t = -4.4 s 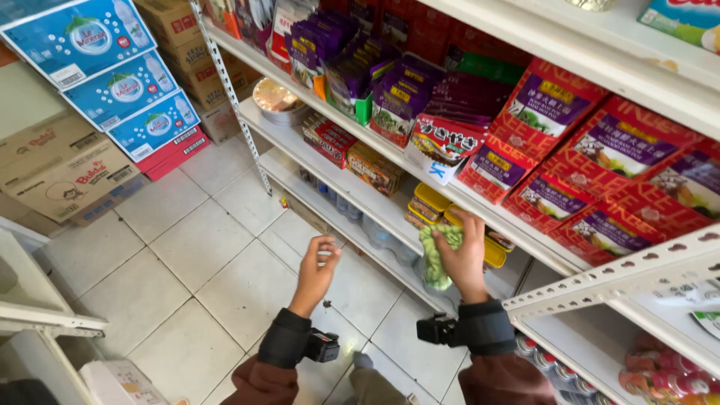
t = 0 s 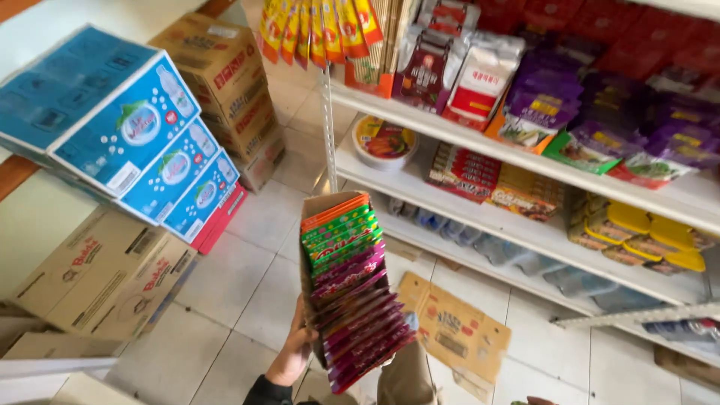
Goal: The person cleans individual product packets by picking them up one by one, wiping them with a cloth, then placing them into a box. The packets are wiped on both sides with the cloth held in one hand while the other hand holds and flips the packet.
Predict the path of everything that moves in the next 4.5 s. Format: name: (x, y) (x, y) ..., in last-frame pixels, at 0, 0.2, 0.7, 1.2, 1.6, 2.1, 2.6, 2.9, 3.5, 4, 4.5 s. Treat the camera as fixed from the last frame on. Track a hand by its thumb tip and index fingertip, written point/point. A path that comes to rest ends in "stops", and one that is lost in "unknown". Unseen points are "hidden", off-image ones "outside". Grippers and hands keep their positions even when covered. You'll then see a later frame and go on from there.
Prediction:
green cleaning cloth: hidden outside outside outside outside (599, 399) (588, 355) (550, 330) (491, 334) (493, 344) (480, 327)
open Ice Talk cardboard box: (343, 290) (344, 302) (310, 288) (299, 285) (305, 284) (359, 296) (395, 301) (392, 309) (391, 313) (384, 305) (382, 305)
bunch of colorful seasoning packets: (352, 290) (351, 305) (305, 296) (290, 294) (286, 292) (321, 313) (355, 327) (359, 332) (373, 314) (366, 288) (374, 289)
left hand: (315, 328)/(314, 284) (310, 338)/(314, 294) (287, 343)/(292, 307) (272, 339)/(281, 320) (278, 337)/(285, 318) (345, 338)/(341, 315) (392, 341)/(378, 308) (382, 335)/(370, 311) (376, 329)/(374, 312) (370, 320)/(367, 303) (371, 319)/(364, 303)

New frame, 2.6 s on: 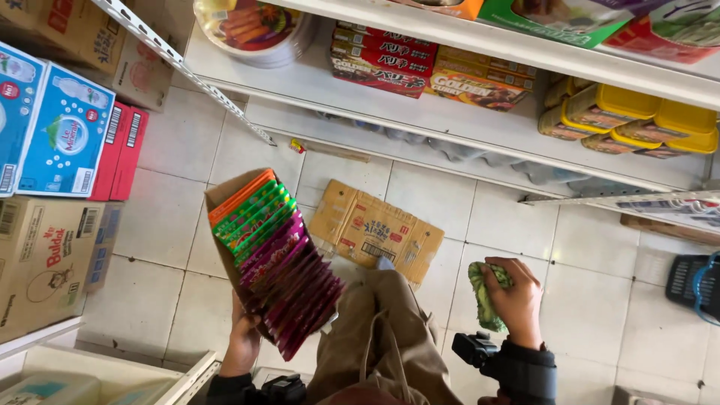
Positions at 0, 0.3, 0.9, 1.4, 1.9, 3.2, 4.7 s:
green cleaning cloth: (486, 292) (452, 260) (420, 240) (425, 247) (413, 232) (358, 231) (384, 237)
open Ice Talk cardboard box: (266, 261) (286, 256) (323, 230) (313, 221) (316, 220) (316, 211) (369, 228)
bunch of colorful seasoning packets: (276, 262) (291, 258) (323, 227) (311, 209) (319, 206) (333, 228) (326, 207)
left hand: (259, 316)/(248, 273) (271, 292)/(261, 261) (308, 252)/(305, 234) (301, 244)/(296, 225) (305, 240)/(296, 224) (315, 232)/(305, 216) (351, 252)/(345, 229)
right hand: (486, 265)/(490, 257) (452, 239)/(456, 229) (435, 229)/(432, 225) (439, 238)/(436, 234) (424, 223)/(419, 219) (358, 227)/(356, 219) (385, 232)/(394, 221)

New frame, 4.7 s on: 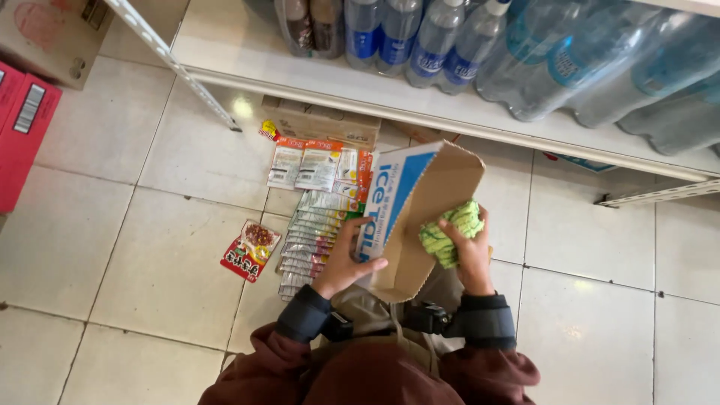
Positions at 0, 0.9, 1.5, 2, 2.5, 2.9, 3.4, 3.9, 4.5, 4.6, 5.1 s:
green cleaning cloth: (449, 233) (483, 189) (465, 195) (376, 213) (333, 265) (337, 259) (332, 255) (362, 223) (410, 220) (417, 222) (435, 219)
open Ice Talk cardboard box: (414, 219) (528, 134) (494, 119) (443, 144) stops
purple seasoning packet: hidden hidden hidden hidden hidden (325, 292) (308, 291) (278, 251) (393, 183) (397, 188) (419, 203)
left hand: (383, 262)/(368, 219) (440, 201)/(422, 179) (430, 192)/(413, 177) (307, 234)/(300, 232) (317, 274)/(297, 260) (314, 282)/(302, 277) (284, 283)/(285, 285) (241, 271)/(247, 264) (348, 208)/(370, 193) (355, 211)/(382, 184) (390, 207)/(416, 200)
right hand: (453, 220)/(467, 201) (483, 181)/(500, 170) (461, 184)/(474, 175) (380, 197)/(372, 199) (331, 245)/(332, 244) (333, 241)/(329, 245) (335, 238)/(327, 242) (365, 209)/(360, 204) (400, 210)/(424, 191) (407, 214)/(430, 193) (417, 219)/(447, 203)

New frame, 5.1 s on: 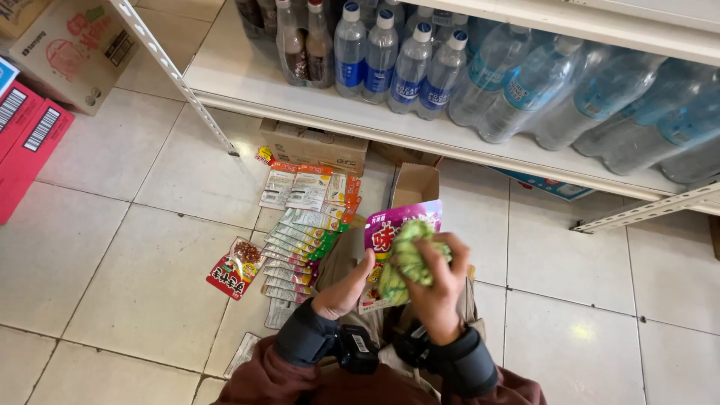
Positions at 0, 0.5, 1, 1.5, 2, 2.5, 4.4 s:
green cleaning cloth: (409, 260) (412, 264) (388, 298) (369, 292) (373, 283) (418, 269) (349, 279)
purple seasoning packet: (397, 250) (398, 256) (384, 251) (381, 252) (387, 258) (370, 247) (374, 254)
left hand: (369, 253)/(395, 248) (359, 247)/(401, 248) (334, 246)/(382, 239) (336, 249)/(384, 245) (347, 250)/(388, 253) (356, 244)/(358, 225) (360, 267)/(363, 264)
right hand: (394, 262)/(420, 244) (412, 272)/(411, 242) (392, 309)/(384, 286) (377, 306)/(364, 276) (382, 296)/(366, 263) (416, 271)/(415, 246) (347, 300)/(336, 274)

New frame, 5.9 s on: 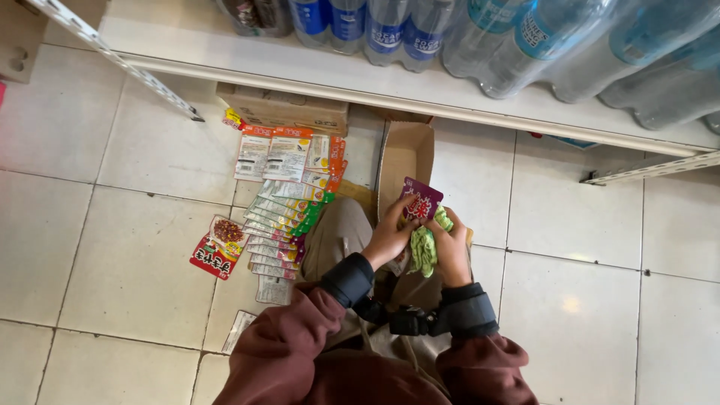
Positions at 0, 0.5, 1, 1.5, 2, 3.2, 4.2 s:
green cleaning cloth: (428, 241) (440, 218) (452, 210) (308, 230) (284, 252) (285, 234) (302, 254)
purple seasoning packet: (416, 208) (427, 203) (396, 197) stops
purple seasoning packet: (274, 289) (274, 289) (274, 289) (274, 289) (274, 289) (297, 252) (329, 261)
left hand: (419, 223)/(413, 196) (420, 217)/(423, 199) (402, 205)/(403, 199) (235, 252)/(238, 246) (254, 252)/(247, 248) (279, 255)/(293, 243) (251, 259)/(307, 237)
right hand: (426, 220)/(427, 208) (436, 200)/(440, 194) (448, 195)/(454, 191) (310, 221)/(302, 213) (283, 252)/(279, 237) (274, 223)/(263, 198) (309, 272)/(290, 244)

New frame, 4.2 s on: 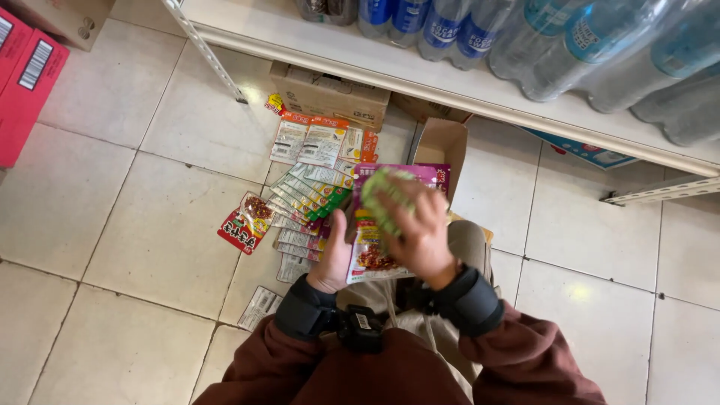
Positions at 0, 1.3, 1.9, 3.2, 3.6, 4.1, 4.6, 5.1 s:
green cleaning cloth: (388, 200) (453, 192) (376, 249) (390, 230) (433, 236) (471, 210) (474, 199) (408, 193)
purple seasoning packet: (394, 223) (391, 225) (372, 199) (377, 193) (416, 201) (449, 183) (444, 166) (437, 163)
left hand: (331, 207)/(378, 195) (366, 225)/(381, 215) (345, 206)/(389, 192) (368, 209)/(387, 197) (410, 203)/(413, 193) (455, 209)/(449, 193) (457, 196)/(455, 196) (316, 184)/(322, 185)
right hand: (390, 220)/(382, 187) (451, 179)/(442, 162) (376, 269)/(362, 245) (388, 236)/(397, 203) (425, 241)/(433, 206) (466, 201)/(472, 190) (469, 191)/(478, 184) (408, 188)/(400, 180)

